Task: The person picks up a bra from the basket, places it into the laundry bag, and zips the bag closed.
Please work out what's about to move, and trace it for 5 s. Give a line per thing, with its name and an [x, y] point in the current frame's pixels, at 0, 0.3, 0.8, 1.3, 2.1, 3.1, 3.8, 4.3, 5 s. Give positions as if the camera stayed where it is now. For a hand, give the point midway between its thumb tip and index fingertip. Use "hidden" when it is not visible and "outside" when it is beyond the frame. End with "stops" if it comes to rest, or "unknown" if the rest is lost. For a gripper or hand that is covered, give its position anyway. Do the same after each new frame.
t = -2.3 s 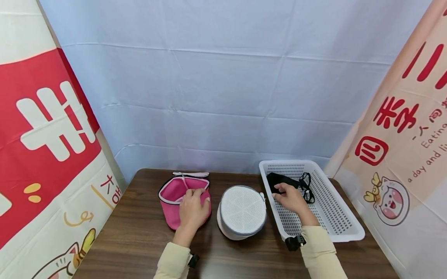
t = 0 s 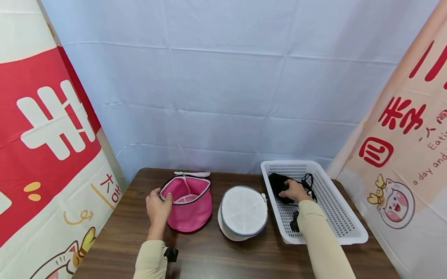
black bra: [281, 186] [281, 185] [281, 184] [283, 185] [282, 186] [286, 178] [287, 170] [283, 167] [277, 162]
left hand: [169, 191] [169, 194] [172, 198] [174, 200] [175, 201] [173, 200] stops
right hand: [288, 188] [287, 193] [286, 197] [291, 193] [292, 195] [297, 187] [297, 179] [295, 172] [288, 167]

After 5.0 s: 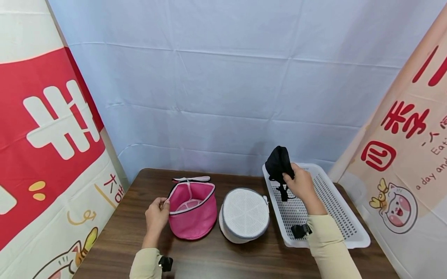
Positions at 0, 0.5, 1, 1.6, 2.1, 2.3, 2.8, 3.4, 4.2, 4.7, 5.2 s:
black bra: [279, 164] [270, 163] [262, 162] [252, 160] [246, 157] [242, 156] [231, 158] [215, 160] [202, 172] [201, 174] [201, 175]
right hand: [290, 170] [282, 171] [275, 170] [265, 169] [260, 167] [257, 167] [245, 169] [229, 170] [216, 181] [214, 183] [213, 184]

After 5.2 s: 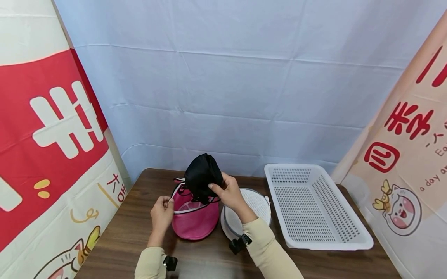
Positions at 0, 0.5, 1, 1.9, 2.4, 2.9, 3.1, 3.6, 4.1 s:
black bra: [203, 175] [196, 180] [193, 186] [184, 195] [182, 199] [182, 204] stops
right hand: [214, 184] [209, 188] [208, 192] [199, 199] [199, 207] [196, 209] [194, 208] [192, 211] [189, 213]

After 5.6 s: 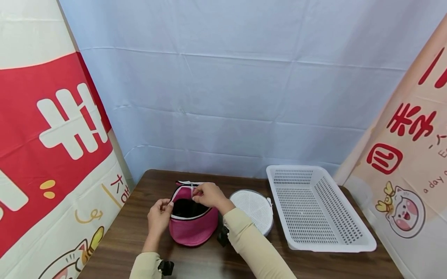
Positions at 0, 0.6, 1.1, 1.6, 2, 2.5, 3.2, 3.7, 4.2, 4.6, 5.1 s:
right hand: [199, 197] [207, 188] [211, 185] [214, 186] [213, 185] [214, 183] [215, 178] [216, 181] [217, 183] stops

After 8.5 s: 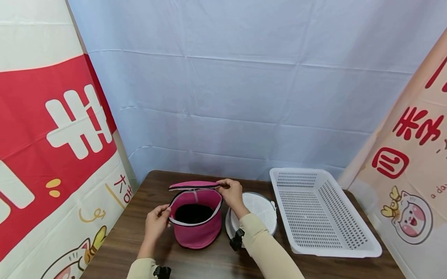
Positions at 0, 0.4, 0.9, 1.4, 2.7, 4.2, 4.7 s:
left hand: [176, 207] [175, 207] [174, 208] [173, 207] [176, 207] [171, 204] [176, 196]
right hand: [222, 185] [221, 190] [221, 193] [223, 194] [218, 186] [220, 190] [218, 189]

